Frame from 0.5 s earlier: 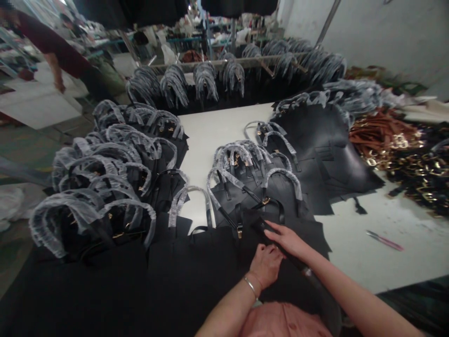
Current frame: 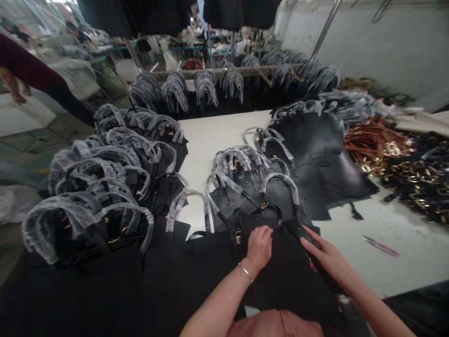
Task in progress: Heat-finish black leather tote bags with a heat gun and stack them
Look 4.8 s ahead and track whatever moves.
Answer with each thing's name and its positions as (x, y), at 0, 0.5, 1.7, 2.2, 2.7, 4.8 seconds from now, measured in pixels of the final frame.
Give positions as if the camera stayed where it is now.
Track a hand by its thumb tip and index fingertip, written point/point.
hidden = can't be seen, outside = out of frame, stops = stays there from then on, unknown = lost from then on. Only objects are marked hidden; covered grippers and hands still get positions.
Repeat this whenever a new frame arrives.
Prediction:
black heat gun nozzle with hose: (309, 245) (311, 250) (307, 258) hidden hidden (291, 242)
black leather tote bag panel: (284, 267) (280, 261) (277, 269) (281, 266) (240, 277) (188, 289)
left hand: (271, 239)/(274, 231) (263, 208)/(267, 209) (247, 232)/(239, 217) (259, 233)/(260, 235) (201, 250)/(203, 246) (257, 242)/(253, 232)
right hand: (302, 238)/(301, 226) (306, 250)/(305, 236) (304, 260)/(302, 242) unknown

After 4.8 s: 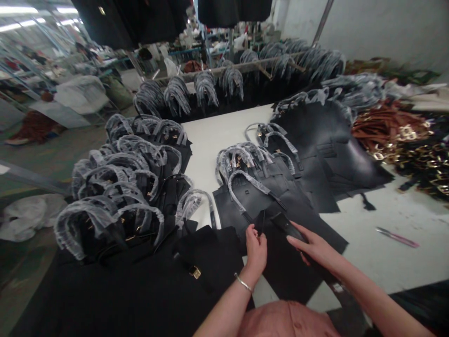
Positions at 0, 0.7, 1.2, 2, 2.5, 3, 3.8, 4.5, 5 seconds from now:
black heat gun nozzle with hose: (295, 234) (284, 236) (293, 233) (270, 234) (261, 240) (251, 240) (266, 245) (256, 242) (250, 239)
black leather tote bag panel: (291, 248) (291, 250) (284, 245) (291, 246) (291, 247) (291, 248) (280, 243) stops
left hand: (261, 236)/(257, 226) (266, 231)/(268, 231) (251, 222)/(252, 220) (278, 257)/(283, 251) unknown
right hand: (287, 237)/(288, 223) (281, 248)/(276, 228) (286, 236)/(287, 222) (264, 242)/(264, 226) (257, 248)/(257, 231) (251, 248)/(252, 228) (263, 255)/(262, 236) unknown

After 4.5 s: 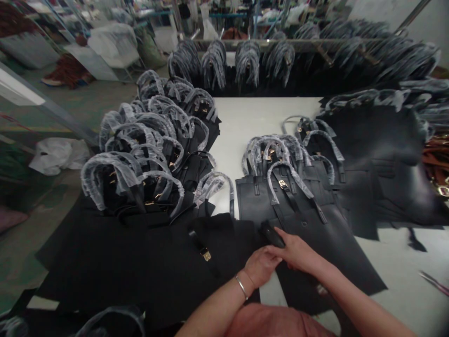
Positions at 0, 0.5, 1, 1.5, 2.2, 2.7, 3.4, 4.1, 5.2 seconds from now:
black heat gun nozzle with hose: (281, 246) (275, 241) (334, 234) (338, 219) (358, 226) (358, 213) (392, 233) (419, 330) outside
black leather tote bag panel: (319, 260) (314, 258) (312, 263) (313, 260) (319, 259) (316, 254) (322, 258) (310, 259) outside
left hand: (276, 263)/(283, 260) (274, 266)/(283, 262) (292, 254)/(295, 252) (313, 254)/(315, 237) (310, 254)/(316, 237) (311, 253)/(316, 237) (316, 233)/(320, 227) (320, 220)/(324, 212) outside/(442, 239)

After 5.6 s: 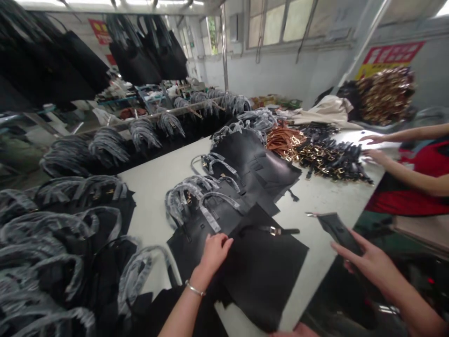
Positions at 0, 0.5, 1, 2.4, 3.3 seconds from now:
black heat gun nozzle with hose: (345, 239) (274, 242) (265, 232) (241, 234) (229, 259)
black leather tote bag panel: (263, 267) (259, 276) (258, 268) (251, 258) (256, 257)
left hand: (231, 239)/(230, 245) (246, 249)/(247, 248) (248, 243)/(243, 238) (228, 226)/(228, 227) (229, 224)/(228, 227)
right hand: (331, 241)/(339, 229) (266, 247)/(268, 232) (257, 233)/(257, 231) (238, 241)/(240, 230) (228, 274)/(228, 250)

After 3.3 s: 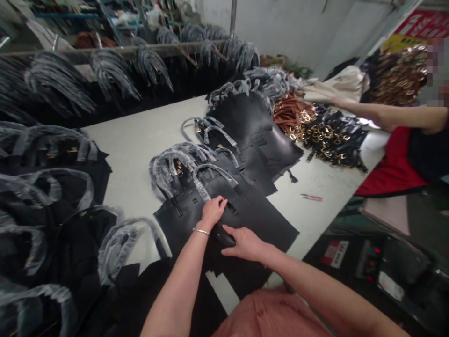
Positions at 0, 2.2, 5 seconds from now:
black heat gun nozzle with hose: (226, 238) hidden (247, 246)
black leather tote bag panel: (251, 234) (226, 279) outside
left hand: (225, 201)/(224, 203) (204, 255)/(210, 239) (108, 308)/(88, 304)

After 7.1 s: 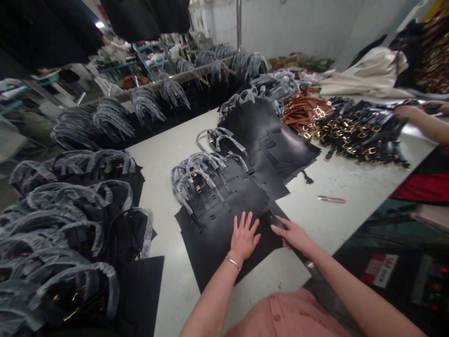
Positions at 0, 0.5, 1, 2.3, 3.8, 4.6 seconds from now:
black heat gun nozzle with hose: (277, 226) (283, 213) (276, 227) (275, 212) (286, 217) (286, 233)
black leather tote bag panel: (232, 232) (231, 230) (228, 230) (225, 231) (210, 246) (201, 248)
left hand: (261, 235)/(260, 220) (261, 234)/(259, 220) (260, 234)/(258, 220) (257, 229)/(256, 220) (247, 227)/(255, 214) (251, 230)/(252, 231)
right hand: (274, 227)/(274, 218) (279, 217)/(278, 208) (278, 235)/(271, 224) (280, 220)/(270, 210) (282, 222)/(281, 212) (283, 240)/(282, 224)

